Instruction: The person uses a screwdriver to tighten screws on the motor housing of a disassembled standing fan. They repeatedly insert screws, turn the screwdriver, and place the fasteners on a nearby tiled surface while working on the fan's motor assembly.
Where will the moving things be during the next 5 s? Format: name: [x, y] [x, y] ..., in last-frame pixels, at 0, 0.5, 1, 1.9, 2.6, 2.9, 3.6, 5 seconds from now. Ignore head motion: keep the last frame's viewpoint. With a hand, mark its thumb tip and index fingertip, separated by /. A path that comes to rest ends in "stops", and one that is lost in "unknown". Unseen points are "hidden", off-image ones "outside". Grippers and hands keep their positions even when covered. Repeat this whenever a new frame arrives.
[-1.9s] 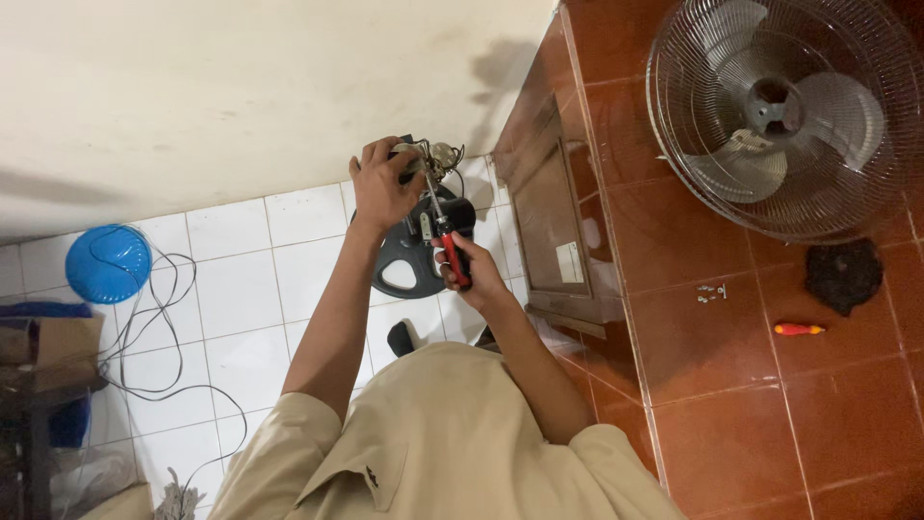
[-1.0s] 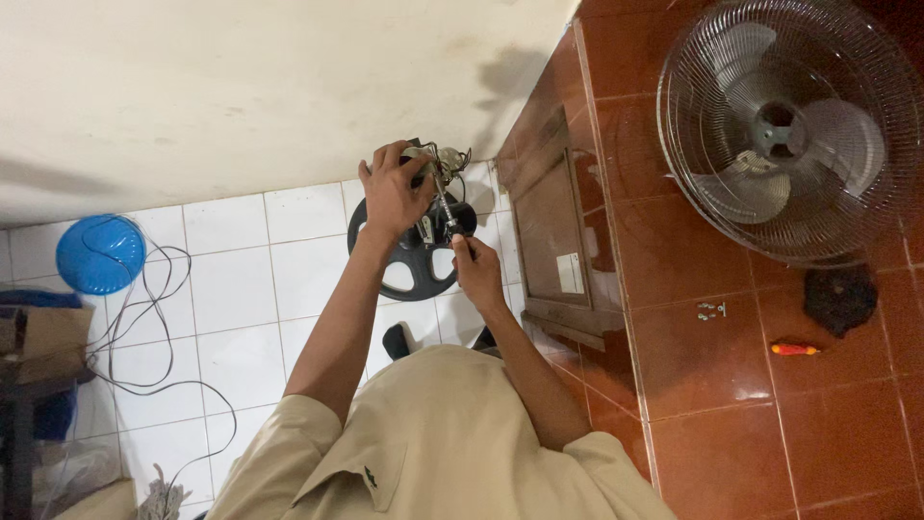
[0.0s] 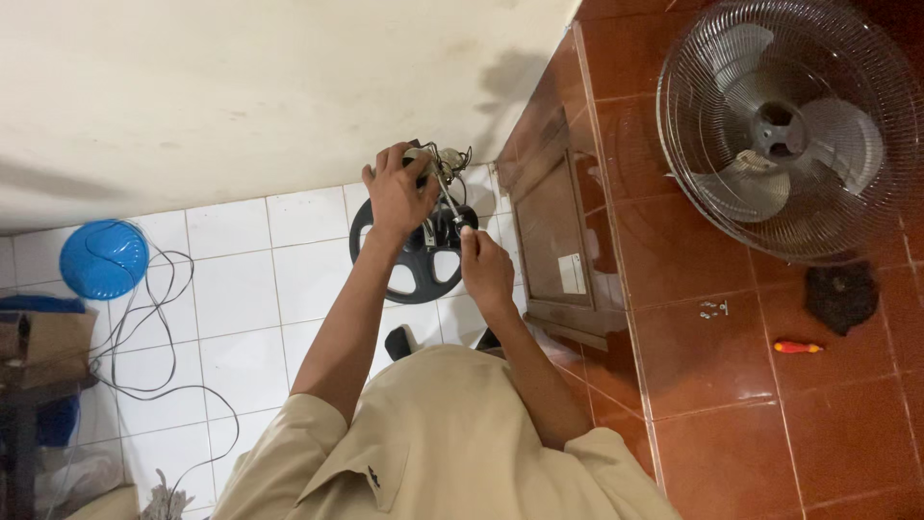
red and black screwdriver: [463, 230] [457, 244] [459, 242] [454, 244] [464, 240] [464, 244] [465, 244] [451, 250]
right hand: [466, 233]/[467, 247] [471, 237]/[451, 244] [471, 236]/[450, 246] [466, 233]/[449, 250] [472, 225]/[453, 252] [466, 234]/[461, 253] [464, 232]/[464, 240] [466, 237]/[440, 241]

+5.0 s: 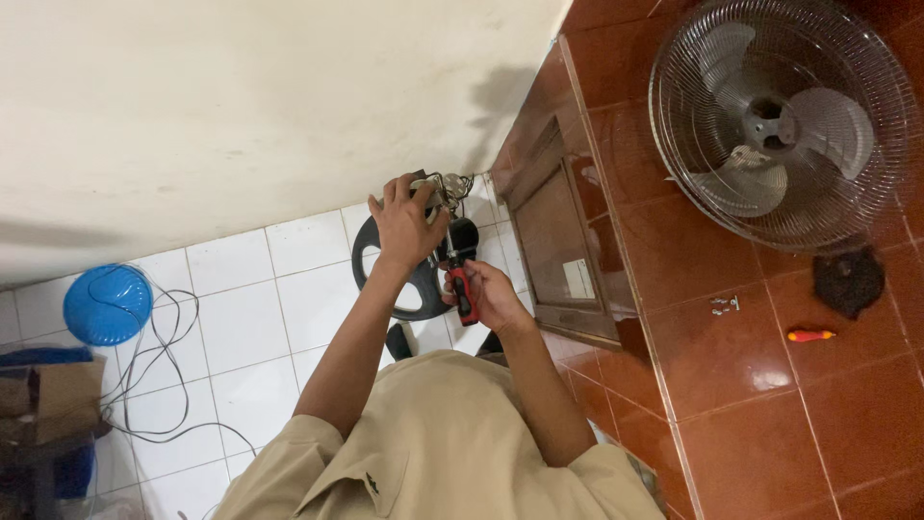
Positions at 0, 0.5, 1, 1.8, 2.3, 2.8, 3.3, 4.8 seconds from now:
right hand: [470, 259]/[445, 265] [471, 256]/[467, 260] [472, 260]/[450, 265] [457, 265]/[454, 266] [472, 257]/[445, 264] [457, 261]/[455, 261] [469, 247]/[441, 262] [464, 253]/[441, 262]

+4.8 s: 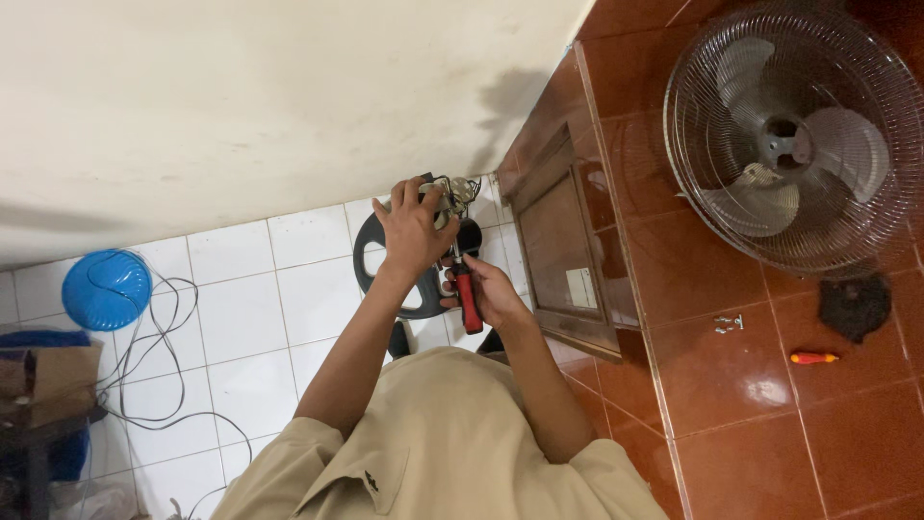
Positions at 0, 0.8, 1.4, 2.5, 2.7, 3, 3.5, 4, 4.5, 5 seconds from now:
left hand: [455, 221]/[441, 189] [457, 225]/[439, 190] [453, 222]/[440, 188] [454, 216]/[439, 191] [449, 208]/[440, 190] [446, 204]/[440, 191] [441, 197]/[442, 195] stops

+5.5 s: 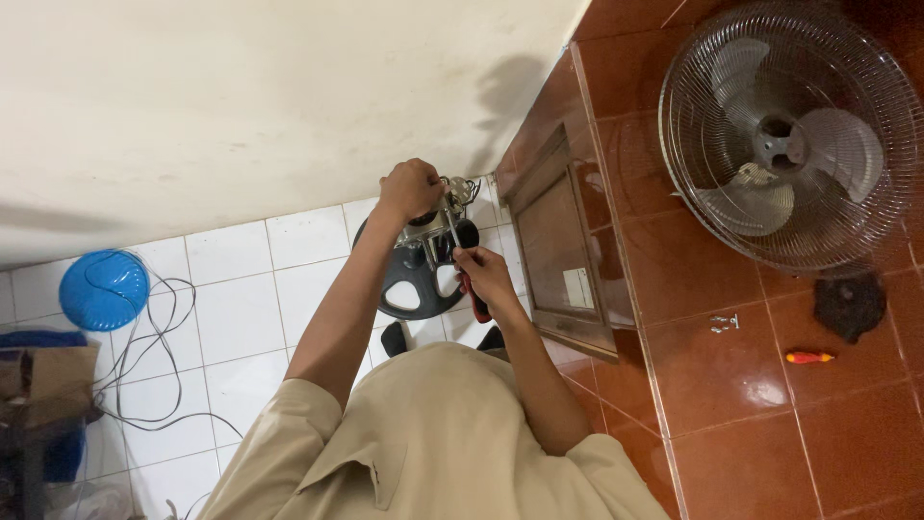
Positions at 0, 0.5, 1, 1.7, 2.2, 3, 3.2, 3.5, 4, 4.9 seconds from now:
left hand: [445, 189]/[435, 191] [443, 194]/[439, 193] [439, 193]/[439, 193] [446, 192]/[438, 194] [448, 193]/[438, 195] [445, 191]/[435, 192] [446, 185]/[436, 187] [448, 177]/[439, 180] [436, 199]/[439, 171] [457, 212]/[441, 204]

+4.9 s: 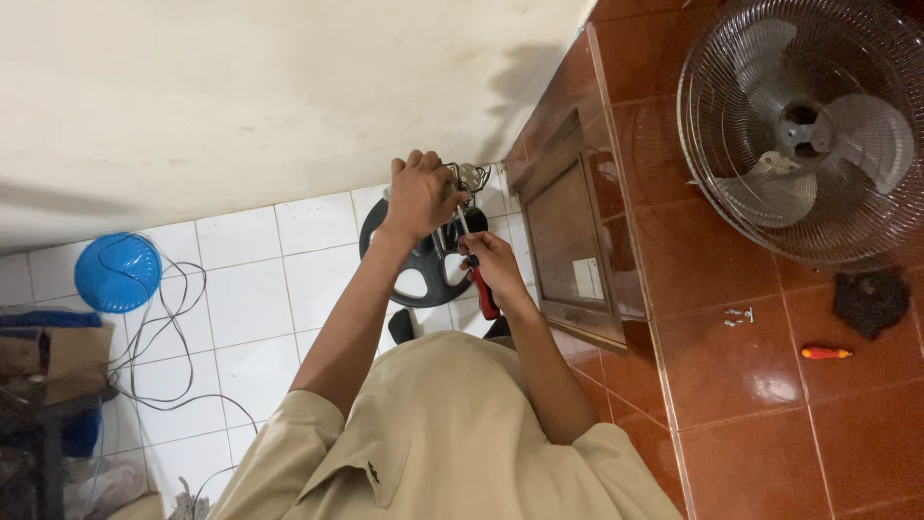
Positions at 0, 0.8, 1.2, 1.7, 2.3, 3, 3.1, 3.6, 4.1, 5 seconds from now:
red and black screwdriver: [474, 261] [475, 228] [471, 226] [476, 242] [510, 282] [681, 366] [694, 371] [739, 350] [774, 297] [781, 281]
long metal screw: hidden hidden hidden [453, 207] [496, 247] [682, 332] [695, 337] [744, 318] [773, 266] [777, 257]
left hand: [463, 198]/[447, 190] [446, 181]/[443, 184] [447, 184]/[442, 186] [448, 181]/[441, 183] [481, 217]/[485, 209] [649, 311]/[657, 310] [662, 318]/[671, 314] [713, 307]/[719, 291] [776, 260]/[779, 254] [779, 256]/[780, 252]
right hand: [468, 236]/[460, 243] [452, 205]/[453, 203] [451, 199]/[455, 199] [459, 218]/[458, 223] [497, 254]/[494, 257] [677, 341]/[672, 338] [693, 343]/[684, 343] [743, 324]/[734, 324] [772, 275]/[765, 277] [776, 265]/[774, 265]

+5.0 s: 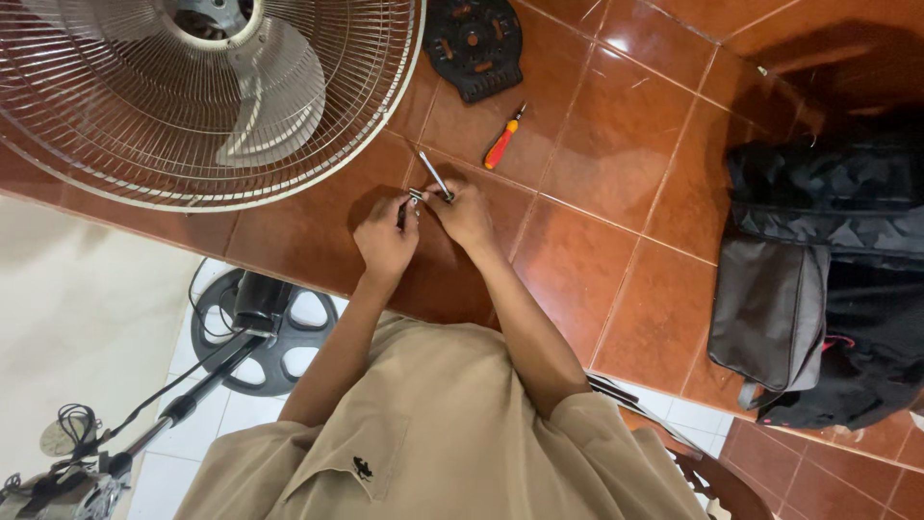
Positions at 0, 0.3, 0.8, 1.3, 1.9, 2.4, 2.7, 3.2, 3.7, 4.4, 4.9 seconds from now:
red and black screwdriver: [449, 198] [452, 198] [451, 196] [439, 203] [424, 208] [463, 194] [450, 192] [448, 193] [452, 201] [325, 405] outside
long metal screw: [417, 192] [417, 192] [415, 188] [419, 180] [424, 170] stops
left hand: [410, 203]/[408, 197] [412, 202]/[409, 196] [406, 195]/[399, 194] [364, 187]/[386, 172] [382, 184]/[401, 172] [411, 205]/[401, 188] [412, 209]/[405, 190] [415, 212]/[403, 189] [400, 221]/[387, 192] [298, 409]/[304, 403] outside
right hand: [427, 197]/[430, 192] [429, 195]/[432, 190] [429, 190]/[434, 187] [406, 200]/[406, 194] [408, 210]/[406, 207] [445, 189]/[447, 184] [436, 190]/[439, 186] [434, 190]/[438, 185] [432, 186]/[441, 174] [302, 388]/[302, 369] outside/[268, 493]

